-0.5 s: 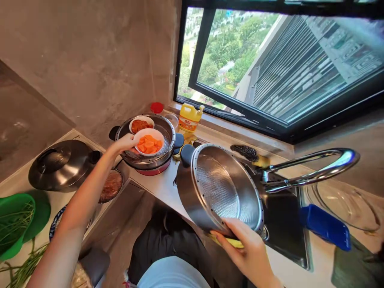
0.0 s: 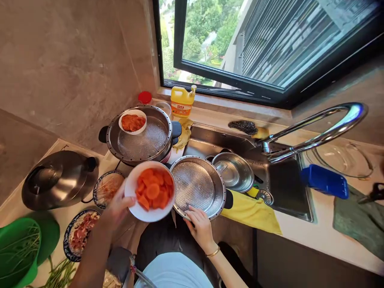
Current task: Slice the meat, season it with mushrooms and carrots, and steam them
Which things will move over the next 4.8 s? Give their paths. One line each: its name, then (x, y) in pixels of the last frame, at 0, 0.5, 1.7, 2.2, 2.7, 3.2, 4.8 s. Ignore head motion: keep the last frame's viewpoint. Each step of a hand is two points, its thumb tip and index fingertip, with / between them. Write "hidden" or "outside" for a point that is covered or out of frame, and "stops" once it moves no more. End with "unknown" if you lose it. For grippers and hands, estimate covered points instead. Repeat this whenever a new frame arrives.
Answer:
white bowl of carrot slices: (150, 191) (189, 207) (229, 227) (247, 213) (244, 214) (231, 213) (234, 220)
metal spoon: hidden hidden (229, 172) (269, 180) (259, 177) (248, 174) hidden
left hand: (137, 196)/(139, 176) (176, 213)/(177, 193) (234, 230)/(209, 223) (253, 218)/(223, 206) (254, 225)/(224, 208) (240, 224)/(213, 211) (242, 231)/(216, 214)
right hand: (189, 218)/(183, 213) (179, 218)/(178, 204) (227, 168)/(225, 168) (280, 183)/(272, 183) (282, 162)/(278, 158) (252, 167)/(248, 168) unknown

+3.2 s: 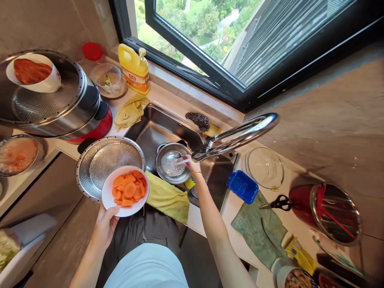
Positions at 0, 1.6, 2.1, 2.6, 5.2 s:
white bowl of carrot slices: (125, 191) (125, 198) (114, 196) (91, 214) hidden
metal spoon: (182, 162) hidden (220, 200) (161, 223) hidden
left hand: (121, 203)/(112, 187) (119, 209)/(113, 190) (100, 204)/(110, 180) (71, 225)/(99, 194) unknown

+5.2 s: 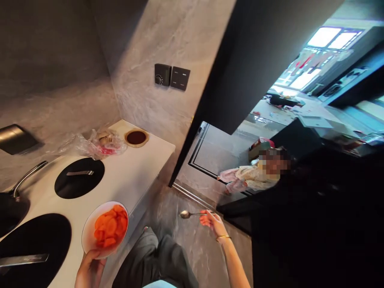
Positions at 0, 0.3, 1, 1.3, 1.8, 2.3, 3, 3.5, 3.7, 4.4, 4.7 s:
white bowl of carrot slices: (106, 230) (121, 185) (134, 157) (137, 150) (137, 150) (136, 146) stops
metal spoon: (193, 214) (192, 194) (146, 130) (144, 132) (142, 135) (142, 131) (139, 137) (145, 128) (143, 130) (142, 131) (138, 134)
left hand: (102, 242)/(100, 241) (118, 195)/(117, 191) unknown
right hand: (206, 206)/(202, 212) (195, 183)/(195, 190) (154, 128)/(152, 131) (151, 131)/(149, 134) (149, 132)/(147, 136) (151, 128)/(149, 131) (148, 136)/(146, 137) (151, 127)/(150, 129) (150, 128)/(148, 130) (150, 127)/(148, 130) (147, 135)/(144, 135)

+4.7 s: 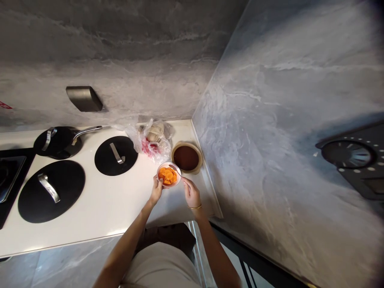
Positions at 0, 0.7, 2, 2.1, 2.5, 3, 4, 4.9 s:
white bowl of carrot slices: (169, 175) (168, 175) (154, 176) (146, 179) (86, 218) outside outside (105, 208)
metal spoon: (177, 172) (190, 165) (162, 181) (153, 183) (96, 220) outside outside (189, 170)
left hand: (162, 176)/(161, 173) (162, 177)/(160, 174) (145, 183)/(145, 177) (138, 187)/(138, 180) (71, 238)/(75, 224) outside outside (91, 222)/(98, 207)
right hand: (185, 185)/(182, 179) (199, 170)/(196, 169) (175, 199)/(169, 193) (169, 199)/(162, 194) (118, 230)/(108, 230) outside outside (193, 180)/(194, 176)

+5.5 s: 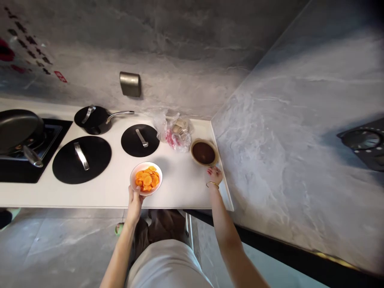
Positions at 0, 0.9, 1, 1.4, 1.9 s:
white bowl of carrot slices: (146, 178) outside outside outside hidden
left hand: (138, 185)/(138, 180) outside outside outside unknown
right hand: (214, 166)/(214, 167) (79, 229)/(85, 229) (48, 242)/(55, 241) outside unknown

